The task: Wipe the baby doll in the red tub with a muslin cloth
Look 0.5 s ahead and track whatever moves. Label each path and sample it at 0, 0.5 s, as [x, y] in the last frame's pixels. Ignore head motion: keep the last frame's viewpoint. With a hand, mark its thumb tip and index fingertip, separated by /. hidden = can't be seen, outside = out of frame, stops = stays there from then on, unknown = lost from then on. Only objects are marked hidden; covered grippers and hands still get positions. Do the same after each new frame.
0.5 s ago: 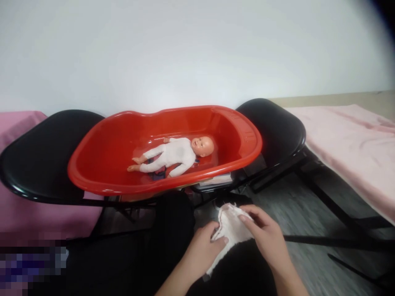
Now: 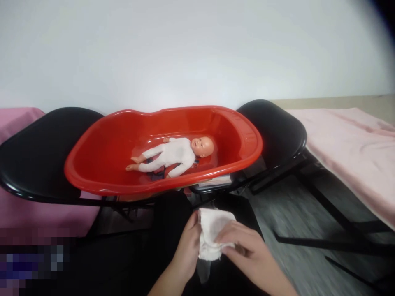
right hand: [223, 248]/[217, 248] [227, 235]/[221, 228]

